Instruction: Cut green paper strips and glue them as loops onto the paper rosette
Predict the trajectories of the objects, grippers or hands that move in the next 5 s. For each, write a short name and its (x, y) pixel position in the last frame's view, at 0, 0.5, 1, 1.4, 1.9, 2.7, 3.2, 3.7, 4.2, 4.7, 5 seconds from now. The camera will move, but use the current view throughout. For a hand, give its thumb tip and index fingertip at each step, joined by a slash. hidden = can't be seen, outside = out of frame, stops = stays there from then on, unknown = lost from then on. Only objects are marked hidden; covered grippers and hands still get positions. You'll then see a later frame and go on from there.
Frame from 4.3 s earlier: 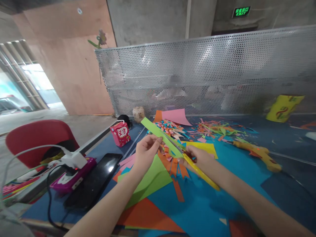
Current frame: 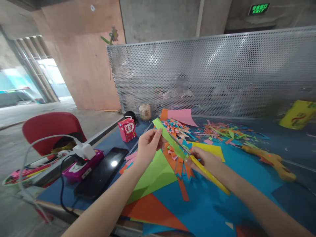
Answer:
yellow and red scissors: (194, 159) (196, 156) (201, 145) (196, 151) (200, 148) (195, 156) (194, 158) stops
green paper strip: (170, 140) (179, 146) (180, 147) (171, 141) (171, 138) (170, 136) (171, 138) (171, 137) (172, 137) (174, 141) (174, 141)
left hand: (164, 130)/(164, 140) (179, 145)/(178, 157) (177, 141)/(176, 153) (160, 127)/(158, 135) (164, 132)/(161, 135) (167, 133)/(163, 135) (168, 135)/(165, 137) (168, 134)/(165, 137) (171, 135)/(167, 138) (174, 138)/(170, 141) (175, 138)/(170, 141)
right hand: (185, 160)/(195, 161) (185, 155)/(194, 158) (191, 146)/(201, 151) (186, 153)/(194, 150) (185, 155)/(195, 149) (184, 159)/(192, 157) (184, 160)/(193, 160) (185, 158)/(195, 160) stops

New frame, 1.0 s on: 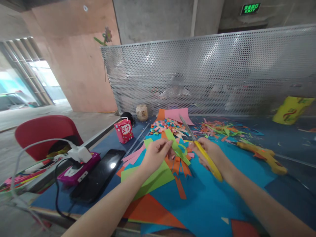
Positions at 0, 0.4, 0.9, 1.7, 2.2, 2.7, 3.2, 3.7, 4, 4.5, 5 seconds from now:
yellow and red scissors: (197, 144) (192, 150) (195, 147) (192, 155) stops
green paper strip: (176, 146) (167, 141) (167, 138) (166, 136) (167, 137) (167, 137) (168, 137) (170, 140) (170, 141) (177, 148) (178, 149)
left hand: (173, 140)/(173, 152) (155, 127)/(154, 135) (160, 132)/(158, 135) (162, 133)/(159, 135) (164, 135)/(161, 138) (164, 134)/(161, 137) (167, 135)/(163, 138) (170, 137)/(166, 141) (170, 137)/(166, 141) (174, 140)/(169, 143) (175, 143)/(170, 146)
right hand: (187, 145)/(197, 149) (183, 152)/(190, 149) (181, 154)/(191, 148) (180, 158)/(189, 155) (181, 159)/(189, 159) stops

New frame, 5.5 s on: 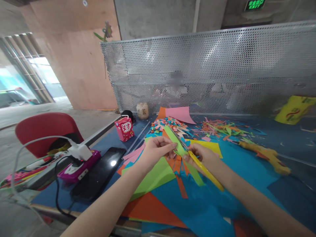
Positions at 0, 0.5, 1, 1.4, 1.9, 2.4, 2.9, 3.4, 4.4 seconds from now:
yellow and red scissors: (192, 155) (195, 146) (196, 148) (195, 147) (198, 144) (201, 150) (201, 153) (201, 154) (199, 155)
green paper strip: (180, 149) (181, 152) (168, 138) (168, 137) (163, 135) (150, 126) (149, 126) (149, 126) (153, 127)
left hand: (180, 146)/(175, 148) (176, 141)/(171, 144) (162, 132)/(157, 131) (160, 130)/(156, 129) (172, 138)/(171, 142) (156, 125)/(155, 127) (157, 126)/(156, 128) (158, 126)/(157, 130) (158, 127)/(157, 132)
right hand: (182, 157)/(191, 157) (185, 147)/(195, 151) (186, 152)/(191, 146) (182, 155)/(191, 146) (185, 148)/(194, 142) (191, 155)/(197, 147) (195, 161)/(198, 153) (193, 160)/(198, 155) (193, 161)/(200, 157)

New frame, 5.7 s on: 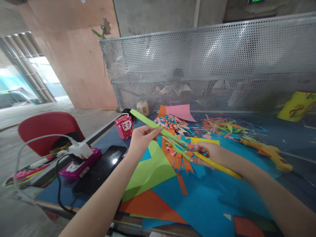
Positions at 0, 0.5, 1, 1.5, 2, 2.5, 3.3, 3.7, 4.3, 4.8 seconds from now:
yellow and red scissors: (198, 155) (198, 155) (198, 154) (197, 157) (203, 143) (195, 153) (195, 153) (196, 153) (198, 142) (197, 142)
green paper strip: (158, 128) (159, 129) (159, 129) (158, 128) (159, 131) (165, 137) (169, 142) (160, 186) stops
thin green paper offcut: (179, 151) (179, 151) (179, 151) (179, 151) (179, 151) (179, 151) (179, 151) (179, 151) (179, 151) (173, 135)
left hand: (162, 128)/(160, 133) (164, 129)/(162, 133) (164, 130)/(161, 133) (162, 129)/(159, 133) (159, 129)/(158, 130) (167, 136)/(165, 126) (173, 143)/(161, 117) (171, 144)/(170, 132) (164, 135)/(171, 125) (165, 134)/(168, 131)
right hand: (191, 159)/(201, 156) (190, 159)/(200, 157) (190, 160)/(200, 157) (191, 162)/(201, 157) (197, 146)/(208, 146) (190, 157)/(197, 154) (189, 156)/(199, 154) (190, 156)/(201, 153) (194, 143)/(204, 144) (193, 144)/(203, 144)

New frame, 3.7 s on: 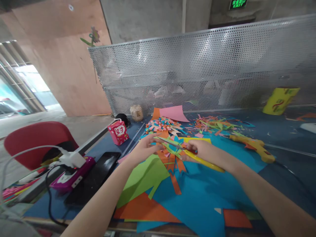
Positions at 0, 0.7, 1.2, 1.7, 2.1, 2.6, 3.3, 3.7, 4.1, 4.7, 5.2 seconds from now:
yellow and red scissors: (188, 153) (192, 141) (192, 141) (190, 143) (188, 145) (189, 144) (190, 142) (208, 148) (208, 145) (221, 150) (221, 150)
thin green paper offcut: (173, 153) (173, 153) (166, 137) (163, 120) (170, 126) (172, 126) (171, 145) (170, 135) hidden hidden hidden
left hand: (164, 146)/(162, 134) (158, 138)/(164, 128) (159, 137)/(161, 133) (161, 129)/(158, 130) (165, 134)/(163, 133) (165, 136)/(164, 136) (157, 144)/(156, 145) (167, 125)/(165, 128) (184, 112)/(182, 111) (169, 162)/(170, 151) (176, 145)/(180, 134)
right hand: (182, 156)/(192, 153) (186, 144)/(195, 143) (185, 144)/(195, 143) (184, 147)/(192, 146) (182, 148)/(192, 146) (184, 146)/(193, 146) (185, 146)/(195, 147) (205, 149)/(209, 149) (204, 144)/(205, 139) (187, 148)/(183, 150) (191, 141)/(190, 143)

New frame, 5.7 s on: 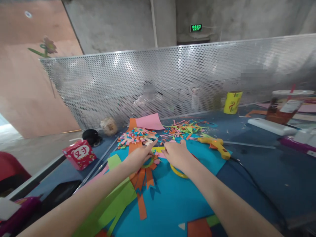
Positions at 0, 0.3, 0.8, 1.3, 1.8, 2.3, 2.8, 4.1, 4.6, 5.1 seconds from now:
green paper strip: (115, 223) (115, 223) (117, 219) (120, 215) (115, 198) (127, 167) (126, 163) (121, 166) (132, 173) (133, 182)
paper rosette: (147, 162) (147, 162) (147, 162) (145, 161) (145, 164) (146, 162) (148, 162) (149, 149) (141, 159) (149, 166)
left hand: (151, 156)/(158, 143) (150, 150)/(157, 139) (166, 129)/(165, 118) (122, 221)/(129, 190) (114, 199)/(127, 188) (135, 164)/(135, 163) (128, 164)/(130, 161) (122, 162)/(122, 165) (137, 168)/(137, 169) (139, 174)/(141, 175)
right hand: (164, 150)/(165, 151) (166, 148)/(168, 149) (167, 151)/(167, 152) (147, 166)/(142, 154) (145, 170)/(143, 162) (151, 163)/(146, 156) (154, 156)/(157, 151) (159, 139)/(163, 136) (153, 142)/(156, 138) (151, 146)/(156, 152)

